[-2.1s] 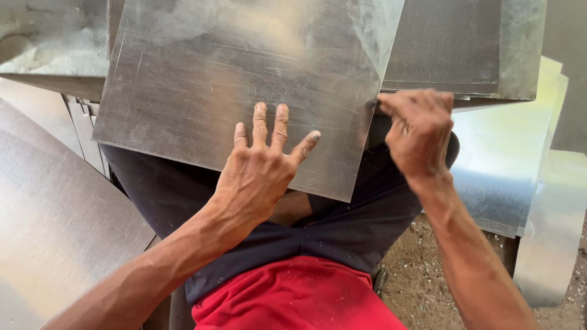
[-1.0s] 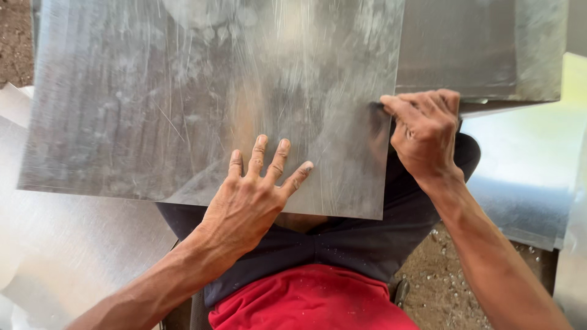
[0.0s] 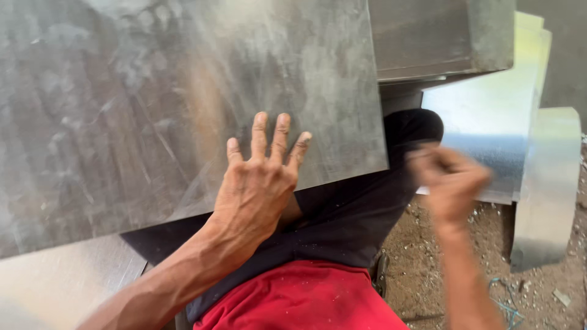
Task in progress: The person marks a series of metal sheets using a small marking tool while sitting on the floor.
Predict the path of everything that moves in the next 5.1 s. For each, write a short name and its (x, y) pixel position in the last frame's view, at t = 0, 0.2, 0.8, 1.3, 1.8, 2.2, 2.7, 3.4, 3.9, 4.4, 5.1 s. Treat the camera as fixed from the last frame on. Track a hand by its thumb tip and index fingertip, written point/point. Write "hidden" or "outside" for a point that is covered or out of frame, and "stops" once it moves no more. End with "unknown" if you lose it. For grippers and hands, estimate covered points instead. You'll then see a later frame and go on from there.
scuffed metal sheet: (174, 92) (169, 88) (143, 85) (145, 75) (185, 100) (186, 78) (227, 83) (220, 88) (220, 95) (216, 94) (232, 92)
small dark marking tool: (424, 149) (418, 178) (390, 179) (330, 117) (404, 163) (323, 97) (369, 119) (441, 153) (386, 185) (353, 184) (306, 183)
left hand: (262, 185)/(302, 133) (261, 180)/(300, 130) (219, 175)/(264, 133) (237, 175)/(268, 132) (129, 216)/(197, 186) (205, 196)/(247, 145) (276, 201)/(297, 142) (277, 197)/(299, 140) (274, 189)/(302, 140) (278, 187)/(303, 139) (260, 194)/(289, 140)
right hand: (403, 135)/(407, 136) (427, 173)/(416, 165) (376, 172)/(384, 168) (338, 119)/(329, 117) (407, 157)/(390, 151) (332, 117)/(332, 104) (346, 242)/(328, 242) (417, 143)/(416, 139) (384, 186)/(388, 175) (383, 163)/(389, 156) (316, 192)/(317, 183)

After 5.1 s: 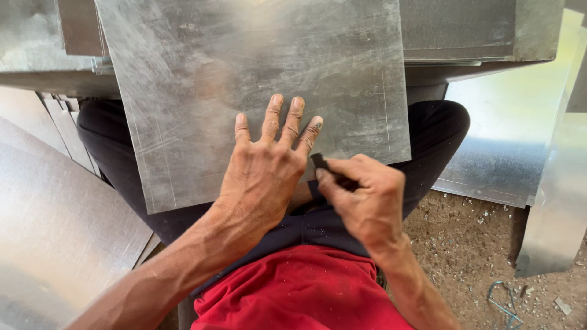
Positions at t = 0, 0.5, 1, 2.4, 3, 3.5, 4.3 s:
scuffed metal sheet: (257, 64) (238, 60) (218, 44) (270, 75) (390, 107) (563, 125) (553, 134)
small dark marking tool: (325, 167) (435, 169) (364, 99) (346, 213) (484, 219) (527, 228) (482, 168)
smooth metal sheet with a scribed line: (449, 23) (449, 23) (449, 23) (449, 23) (449, 23) (449, 23) (322, 16)
left hand: (277, 174)/(312, 120) (255, 175)/(294, 127) (248, 169)/(288, 132) (183, 179)/(156, 135) (262, 209)/(247, 196) (505, 197)/(497, 192) (341, 179)/(360, 103)
right hand: (335, 177)/(337, 167) (446, 166)/(436, 156) (367, 109)/(367, 93) (358, 188)/(346, 186) (464, 213)/(463, 214) (527, 215)/(504, 212) (487, 160)/(477, 151)

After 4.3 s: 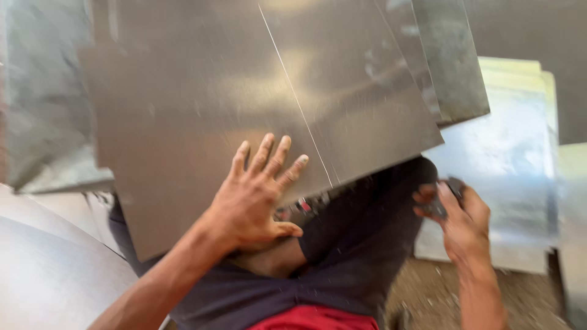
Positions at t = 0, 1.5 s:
small dark marking tool: (446, 197) (407, 185)
smooth metal sheet with a scribed line: (252, 101) (222, 123)
left hand: (300, 220)/(303, 155) (295, 205)/(333, 153)
right hand: (445, 188)/(439, 181) (403, 185)/(406, 175)

